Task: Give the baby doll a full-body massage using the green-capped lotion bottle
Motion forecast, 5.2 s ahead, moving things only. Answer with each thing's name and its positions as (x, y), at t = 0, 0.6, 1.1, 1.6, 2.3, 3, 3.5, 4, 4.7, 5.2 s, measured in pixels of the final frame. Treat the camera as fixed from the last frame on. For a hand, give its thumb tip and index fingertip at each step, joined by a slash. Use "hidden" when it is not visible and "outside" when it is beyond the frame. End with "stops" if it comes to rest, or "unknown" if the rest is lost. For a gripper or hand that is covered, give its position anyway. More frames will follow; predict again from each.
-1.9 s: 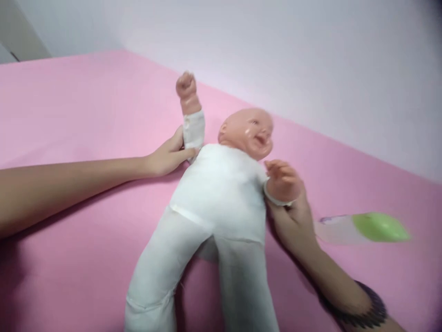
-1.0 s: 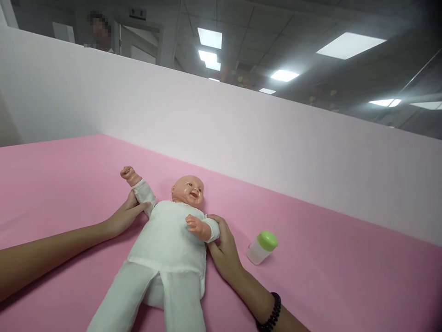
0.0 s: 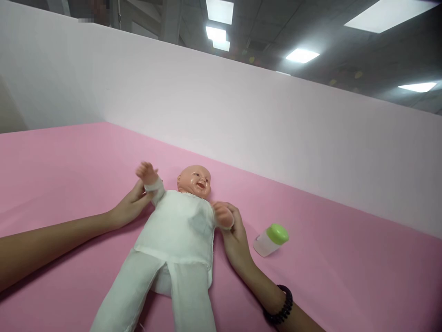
left hand: (156, 190)/(158, 178) (160, 202)/(169, 193) (157, 190)/(157, 179) (155, 184)/(154, 176) (160, 192)/(162, 180) (164, 199)/(168, 187) (158, 190)/(156, 180) (154, 184)/(156, 184) (154, 186)/(152, 184) (132, 179)/(125, 177)
right hand: (220, 220)/(218, 206) (220, 230)/(211, 211) (225, 214)/(225, 203) (226, 211)/(228, 203) (221, 221)/(224, 201) (221, 231)/(212, 209) (223, 217)/(226, 204) (229, 210)/(227, 205) (228, 211)/(230, 206) (253, 208)/(251, 207)

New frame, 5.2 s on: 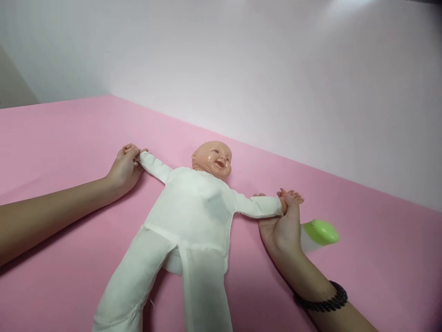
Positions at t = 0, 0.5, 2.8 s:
left hand: (142, 154)/(134, 151) (150, 150)/(151, 151) (151, 151)/(151, 154)
right hand: (282, 193)/(279, 193) (274, 194)/(272, 197) (270, 193)/(271, 197)

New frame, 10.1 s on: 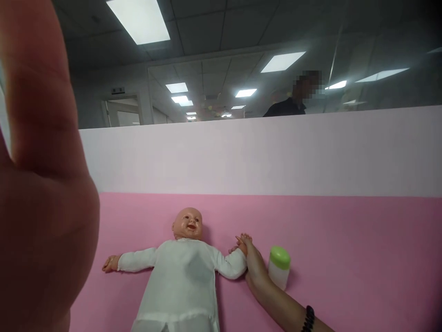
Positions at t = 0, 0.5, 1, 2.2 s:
right hand: (242, 237)/(237, 240) (242, 236)/(237, 241) (242, 241)/(242, 242) (231, 241)/(239, 232)

